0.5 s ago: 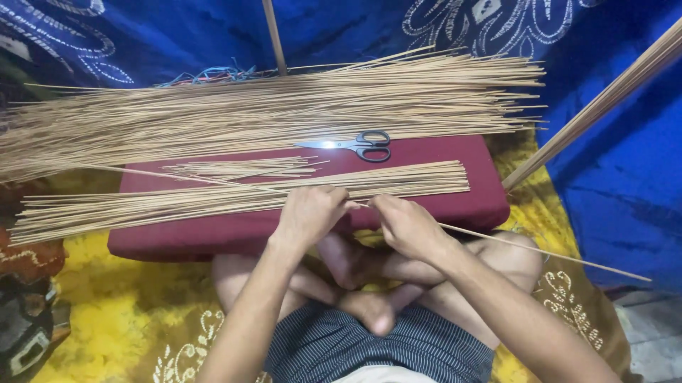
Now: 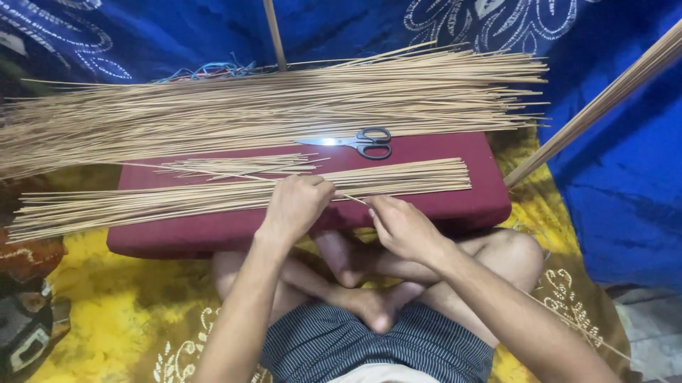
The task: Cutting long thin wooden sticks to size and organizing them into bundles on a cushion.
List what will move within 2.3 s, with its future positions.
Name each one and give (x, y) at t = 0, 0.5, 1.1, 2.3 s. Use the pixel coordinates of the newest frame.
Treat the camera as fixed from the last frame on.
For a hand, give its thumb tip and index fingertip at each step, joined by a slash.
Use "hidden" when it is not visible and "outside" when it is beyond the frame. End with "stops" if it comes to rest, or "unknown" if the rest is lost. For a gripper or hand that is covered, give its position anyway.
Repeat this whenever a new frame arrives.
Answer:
long thin wooden stick: (369, 204) (368, 198) (358, 208) (330, 210)
left hand: (331, 192)/(327, 196) (333, 200)/(325, 202) (295, 164)/(301, 149) (291, 179)/(299, 170)
right hand: (380, 215)/(365, 207) (375, 201)/(363, 204) (368, 209)/(355, 214) (392, 166)/(394, 150)

